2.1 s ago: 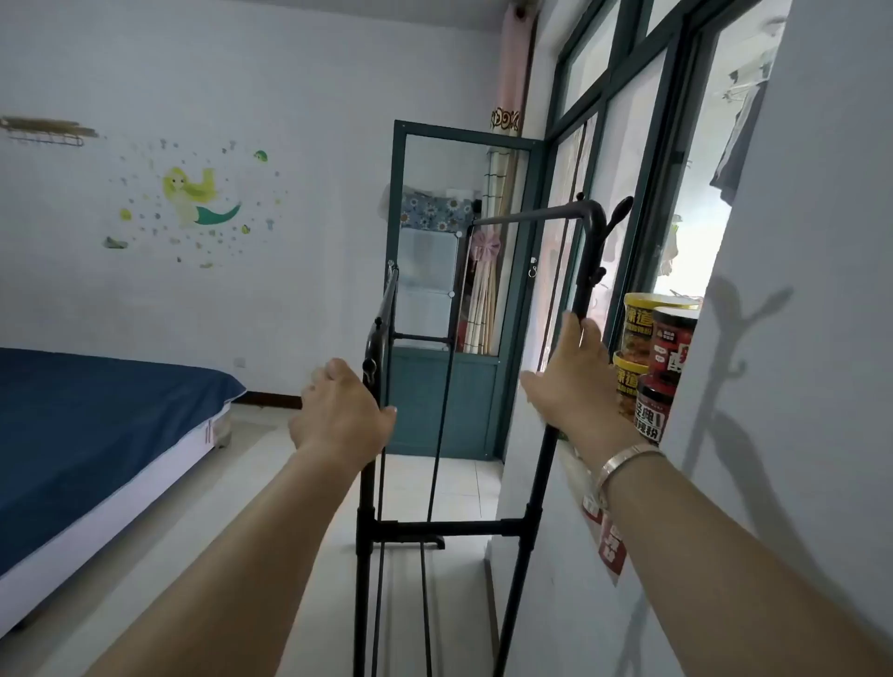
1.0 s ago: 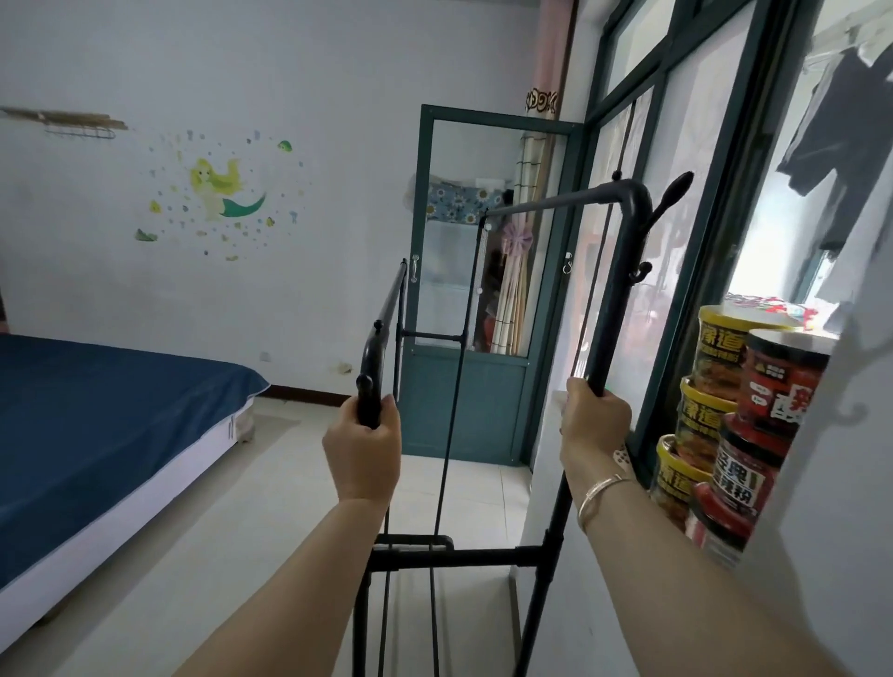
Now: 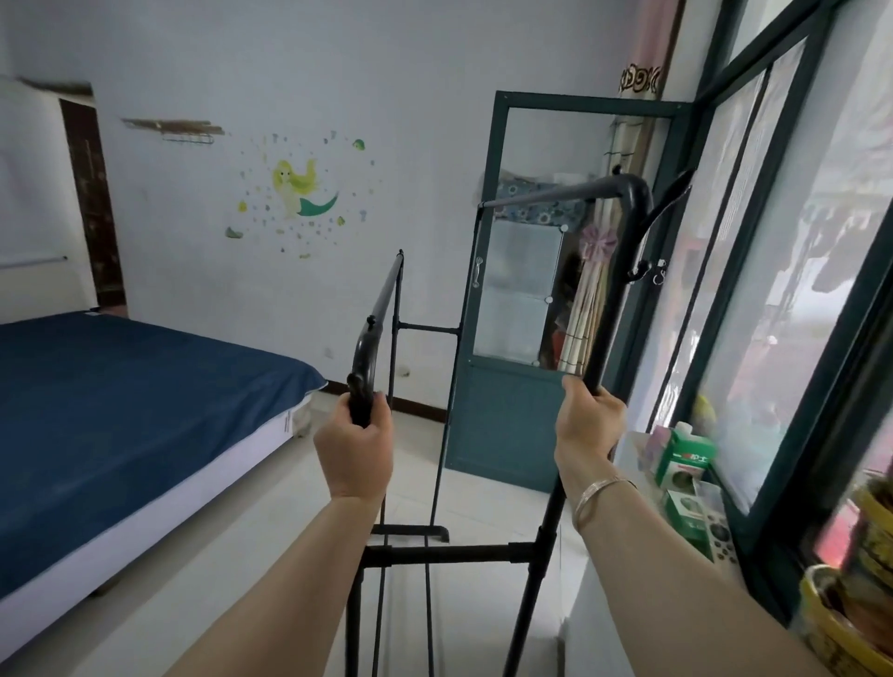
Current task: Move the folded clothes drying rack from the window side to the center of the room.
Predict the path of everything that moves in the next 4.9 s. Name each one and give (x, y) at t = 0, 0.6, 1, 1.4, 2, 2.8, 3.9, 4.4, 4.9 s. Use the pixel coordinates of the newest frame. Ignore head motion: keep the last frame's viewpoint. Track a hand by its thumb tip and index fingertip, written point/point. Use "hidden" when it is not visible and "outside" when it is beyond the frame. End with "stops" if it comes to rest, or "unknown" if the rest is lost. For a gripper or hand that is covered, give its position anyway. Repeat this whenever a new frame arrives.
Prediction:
black metal clothes drying rack: (453, 451) (436, 400) (436, 370) (441, 353) (425, 330) (430, 314) (429, 291) (420, 282) (416, 276)
left hand: (378, 392)/(381, 407) (380, 354)/(380, 368) (388, 332)/(389, 347) (399, 326)/(399, 339) (392, 306)/(392, 322) (403, 295)/(405, 306) (410, 275)/(412, 282) (404, 268)/(407, 274) (402, 266)/(406, 273)
right hand: (565, 384)/(573, 404) (527, 350)/(535, 365) (513, 330)/(524, 342) (506, 319)/(516, 327) (482, 303)/(493, 309) (478, 287)/(484, 292) (464, 271)/(468, 275) (451, 264)/(456, 267) (441, 257)/(446, 260)

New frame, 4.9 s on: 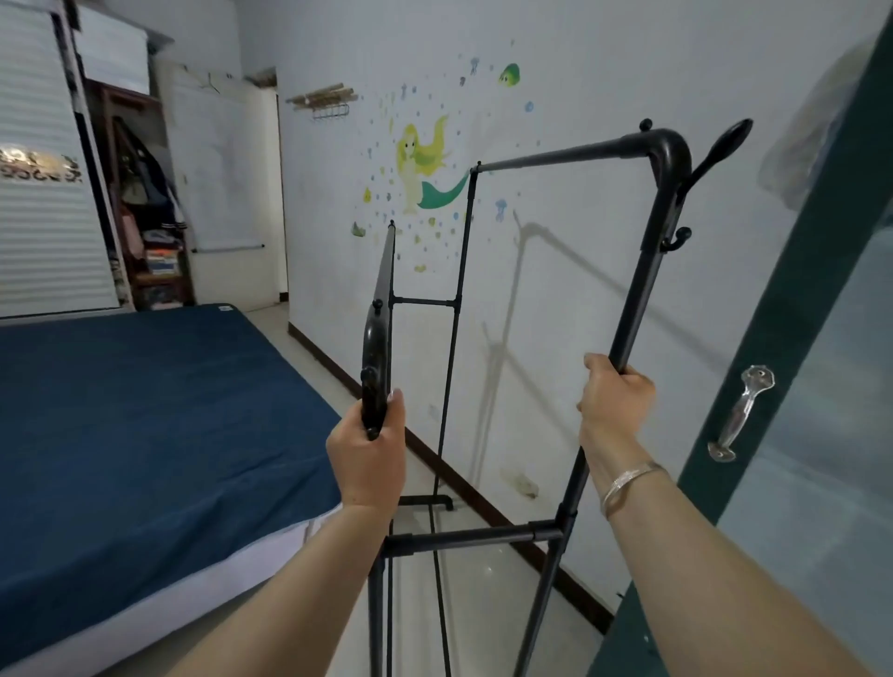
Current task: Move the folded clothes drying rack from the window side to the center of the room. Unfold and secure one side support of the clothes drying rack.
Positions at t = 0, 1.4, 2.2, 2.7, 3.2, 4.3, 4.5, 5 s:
black metal clothes drying rack: (463, 426) (446, 326) (444, 300) (433, 285) (437, 275) (441, 276) (442, 269) (413, 282)
left hand: (396, 394)/(394, 433) (425, 300)/(430, 316) (428, 278)/(430, 292) (419, 264)/(422, 275) (429, 256)/(434, 266) (420, 231)/(416, 233) (409, 223)/(405, 228) (400, 224)/(394, 234)
right hand: (586, 362)/(601, 381) (522, 287)/(531, 294) (500, 266)/(506, 270) (482, 254)/(489, 257) (477, 244)/(482, 248) (487, 240)/(495, 237) (479, 230)/(485, 226) (450, 232)/(442, 234)

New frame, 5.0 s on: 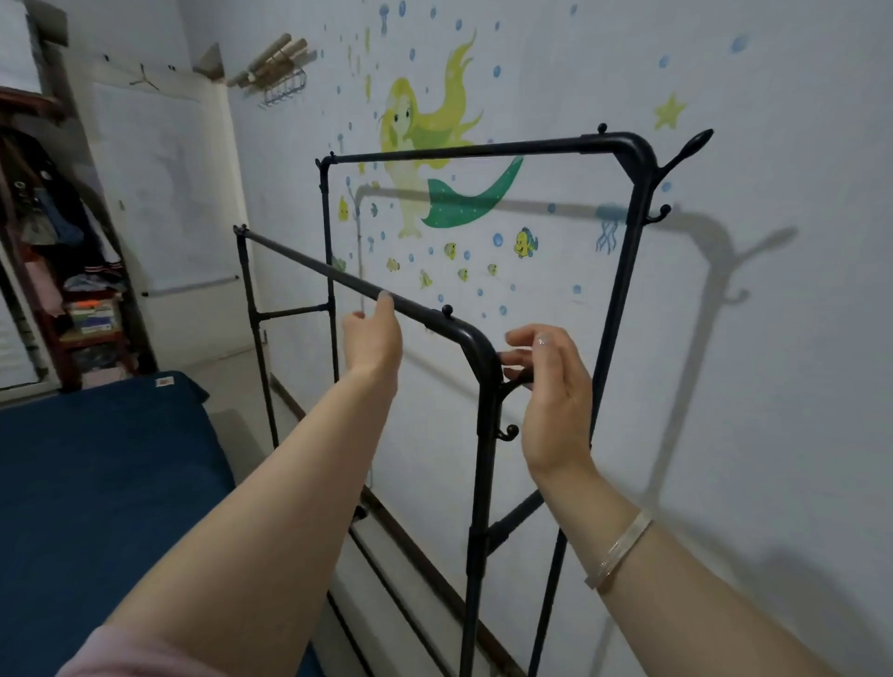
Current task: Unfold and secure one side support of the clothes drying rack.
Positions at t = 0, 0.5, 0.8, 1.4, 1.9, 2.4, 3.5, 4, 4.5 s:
black metal clothes drying rack: (426, 433) (422, 422) (438, 413) (433, 406) (363, 405) (345, 400) (399, 372) (361, 372) (330, 377)
left hand: (380, 294)/(369, 312) (398, 290)/(397, 297) (413, 291)/(413, 295) (413, 287)/(406, 291) (366, 265)/(351, 278) (324, 256)/(299, 263) (343, 245)/(328, 252) (370, 245)/(380, 242) (430, 287)/(441, 290)
right hand: (542, 339)/(511, 340) (465, 360)/(472, 337) (495, 355)/(497, 318) (505, 348)/(518, 314) (438, 291)/(439, 257) (335, 289)/(345, 255) (368, 264)/(375, 271) (389, 269)/(398, 278) (453, 294)/(478, 304)

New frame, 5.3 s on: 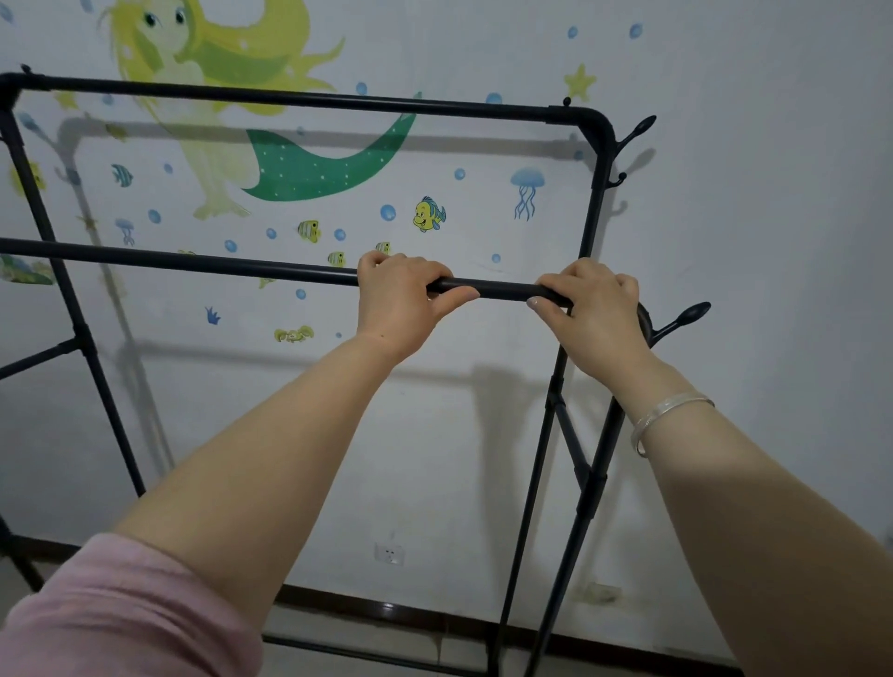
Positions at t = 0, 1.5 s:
black metal clothes drying rack: (293, 440) (279, 483)
left hand: (474, 275)/(449, 289) (344, 324)/(337, 274)
right hand: (533, 290)/(531, 296) (504, 345)/(507, 297)

